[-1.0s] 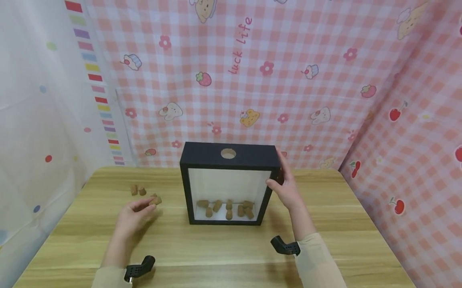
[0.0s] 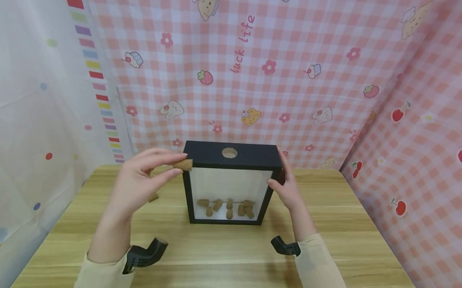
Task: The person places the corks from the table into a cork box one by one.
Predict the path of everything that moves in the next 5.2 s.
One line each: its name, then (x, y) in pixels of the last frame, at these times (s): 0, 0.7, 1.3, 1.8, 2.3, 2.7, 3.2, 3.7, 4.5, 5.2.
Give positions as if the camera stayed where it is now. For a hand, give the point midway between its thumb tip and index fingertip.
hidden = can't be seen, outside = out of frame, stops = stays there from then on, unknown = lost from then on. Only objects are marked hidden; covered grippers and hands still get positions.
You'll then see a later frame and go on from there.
brown cork: (184, 165) (229, 149) (232, 178) (235, 202) stops
left hand: (184, 163) (229, 147) (232, 144) (206, 143) (166, 157) (160, 177) (159, 190) (158, 193) (162, 196) (163, 200)

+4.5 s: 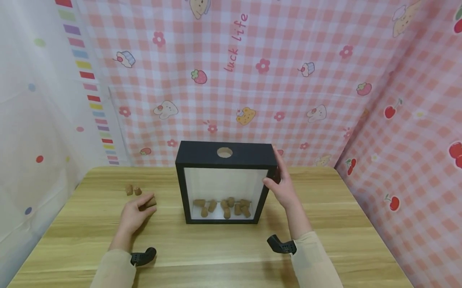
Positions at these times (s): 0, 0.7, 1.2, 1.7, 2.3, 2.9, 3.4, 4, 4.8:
brown cork: (151, 202) (152, 206) (156, 210) (157, 189) (163, 153) (204, 147) (224, 144) hidden hidden
left hand: (157, 197) (159, 202) (163, 205) (164, 185) (170, 154) (209, 150) (228, 146) (217, 140) (157, 162)

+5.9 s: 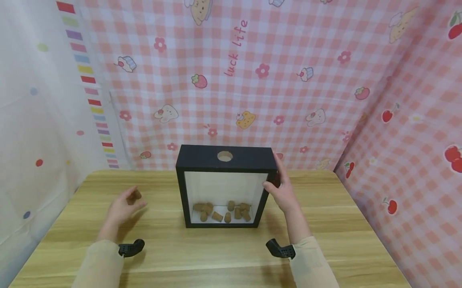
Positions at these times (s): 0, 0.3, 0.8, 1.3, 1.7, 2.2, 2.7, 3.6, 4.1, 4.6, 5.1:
brown cork: (138, 195) (139, 199) (142, 203) (145, 209) (154, 215) (160, 206) (156, 175) (219, 152) (228, 150) hidden hidden
left hand: (146, 192) (147, 195) (149, 198) (150, 206) (158, 212) (165, 202) (157, 174) (220, 150) (228, 147) (224, 142) (199, 147)

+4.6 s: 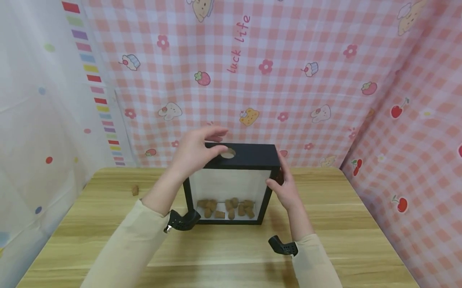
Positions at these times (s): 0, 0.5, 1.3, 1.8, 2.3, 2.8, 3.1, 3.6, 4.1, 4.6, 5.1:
brown cork: (135, 190) (135, 190) (135, 190) (135, 190) (135, 190) (136, 196) (139, 199) (144, 202) (147, 206) (150, 208) (153, 201)
left hand: (226, 139) (201, 144) (154, 171) (144, 180) (144, 184) (148, 191) (147, 194) (149, 198) (152, 201) (153, 204) (155, 197)

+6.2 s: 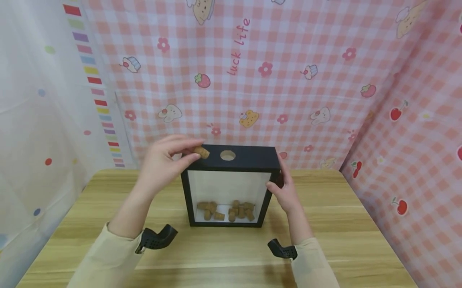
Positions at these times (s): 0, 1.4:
left hand: (202, 148) (230, 145)

